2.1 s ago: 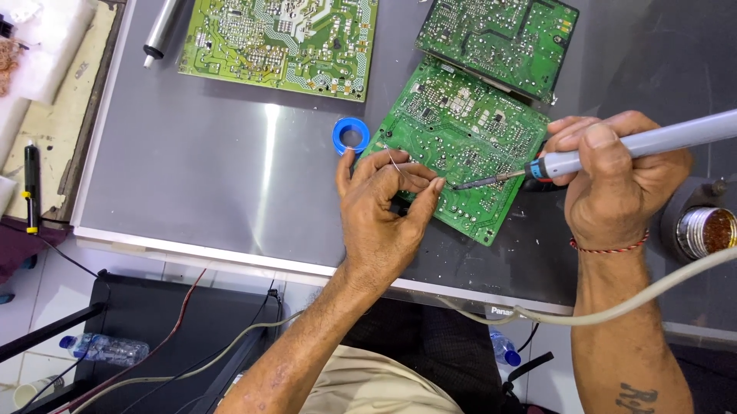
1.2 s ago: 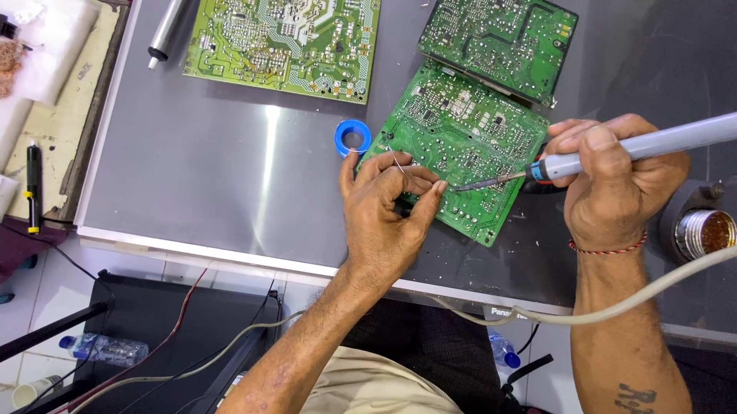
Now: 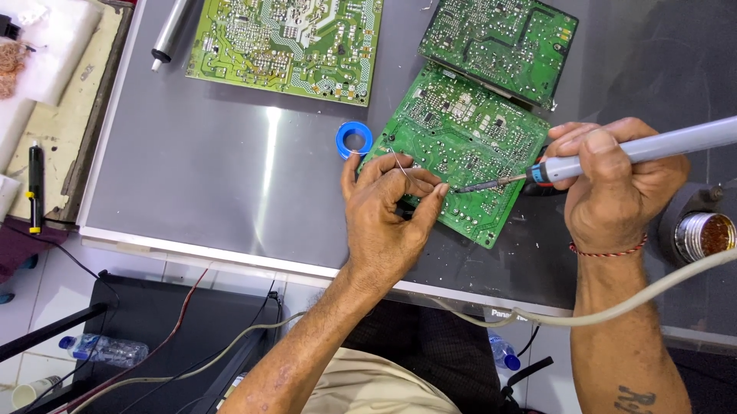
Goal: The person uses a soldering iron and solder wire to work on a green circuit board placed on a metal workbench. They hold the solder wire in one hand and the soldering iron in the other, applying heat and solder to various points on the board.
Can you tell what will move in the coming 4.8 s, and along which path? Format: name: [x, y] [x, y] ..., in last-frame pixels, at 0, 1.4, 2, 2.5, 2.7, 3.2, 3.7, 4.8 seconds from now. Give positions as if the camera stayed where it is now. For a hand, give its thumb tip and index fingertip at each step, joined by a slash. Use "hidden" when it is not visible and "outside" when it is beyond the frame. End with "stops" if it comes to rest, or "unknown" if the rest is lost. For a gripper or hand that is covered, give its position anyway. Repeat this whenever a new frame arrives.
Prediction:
grey-blue soldering iron: [636, 151] [634, 150] [634, 149] [657, 142] [661, 140] [668, 144] [660, 148] [643, 148]
piece of solder wire: [405, 175] [406, 176] [405, 176] [389, 161] [366, 137] [351, 117] [414, 120] [420, 116]
left hand: [443, 191]/[430, 203] [443, 191]/[432, 200] [444, 190]/[432, 201] [428, 173]/[423, 175] [390, 145]/[386, 151] [371, 125]/[355, 122] [434, 165]/[439, 152] [458, 168]/[456, 162]
right hand: [591, 136]/[571, 147] [592, 132]/[571, 146] [592, 131]/[569, 146] [609, 127]/[583, 143] [609, 124]/[582, 138] [617, 127]/[589, 141] [620, 128]/[594, 144] [605, 138]/[590, 153]

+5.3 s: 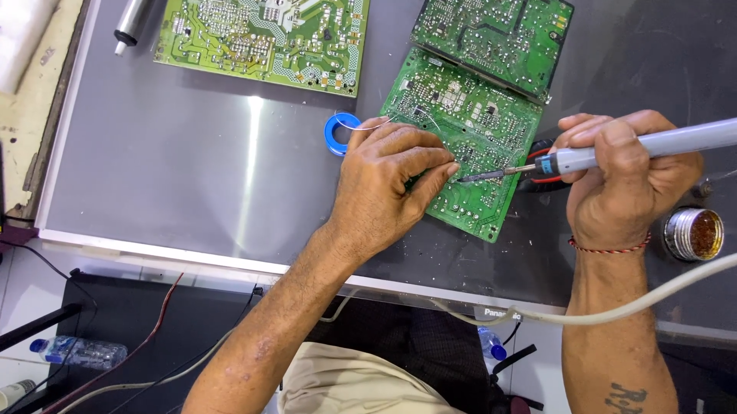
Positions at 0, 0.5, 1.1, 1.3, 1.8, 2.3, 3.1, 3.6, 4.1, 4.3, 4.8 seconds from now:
right hand: [604, 130]/[583, 145] [605, 129]/[583, 146] [602, 136]/[594, 150] stops

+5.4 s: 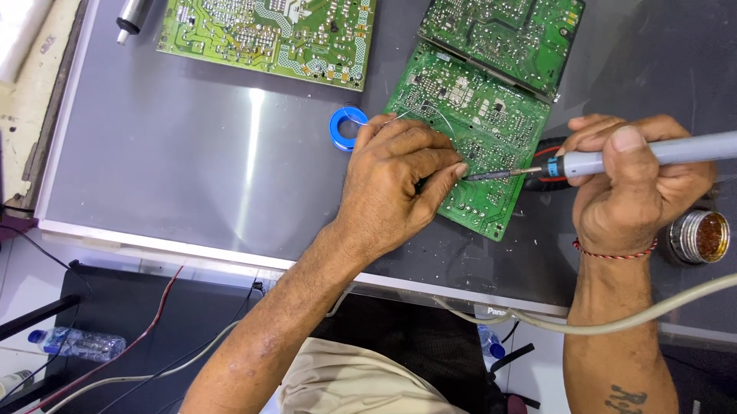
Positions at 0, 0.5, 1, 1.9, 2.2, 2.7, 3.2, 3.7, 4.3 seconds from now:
grey-blue soldering iron: [656, 153] [657, 153] [657, 154] [659, 153] [658, 153] [658, 153] [657, 152] [654, 152] [685, 142]
piece of solder wire: [424, 106] [424, 107] [423, 107] [425, 108] [423, 108] [415, 96] [384, 87] [330, 39] [353, 59]
left hand: [464, 169]/[464, 163] [467, 171]/[464, 166] [467, 169]/[463, 165] [468, 172]/[465, 165] [467, 172]/[465, 164] [458, 152]/[456, 150] [383, 80]/[383, 83] [322, 39]/[329, 41] [355, 55]/[359, 64]
right hand: [622, 132]/[610, 148] [619, 133]/[602, 150] [614, 136]/[597, 150] [620, 133]/[601, 150] [619, 133]/[602, 149] [621, 133]/[602, 148] [615, 134]/[603, 147] [624, 131]/[605, 151] [691, 119]/[644, 142]

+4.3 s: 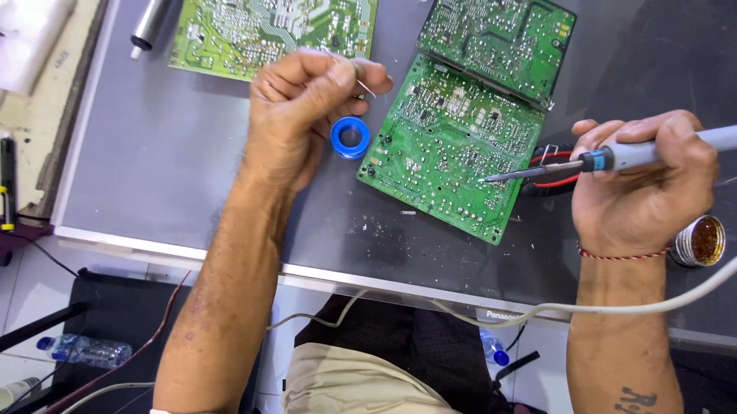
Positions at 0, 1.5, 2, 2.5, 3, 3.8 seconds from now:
grey-blue soldering iron: [668, 149] [654, 106] [651, 104] [712, 84] [687, 102] [665, 107]
piece of solder wire: [351, 76] [423, 70] [423, 55] [389, 32] [441, 38] [429, 47]
bright green circuit board: [454, 147] [466, 149] [471, 137] stops
left hand: [353, 72]/[357, 80] [439, 99]/[428, 107] [435, 77]/[430, 83] [410, 43]/[400, 37] [471, 63]/[466, 72] [473, 83]/[469, 74]
right hand: [672, 128]/[629, 150] [665, 81]/[622, 88] [648, 85]/[618, 93] [723, 57]/[695, 81] [681, 75]/[644, 93] [660, 84]/[637, 104]

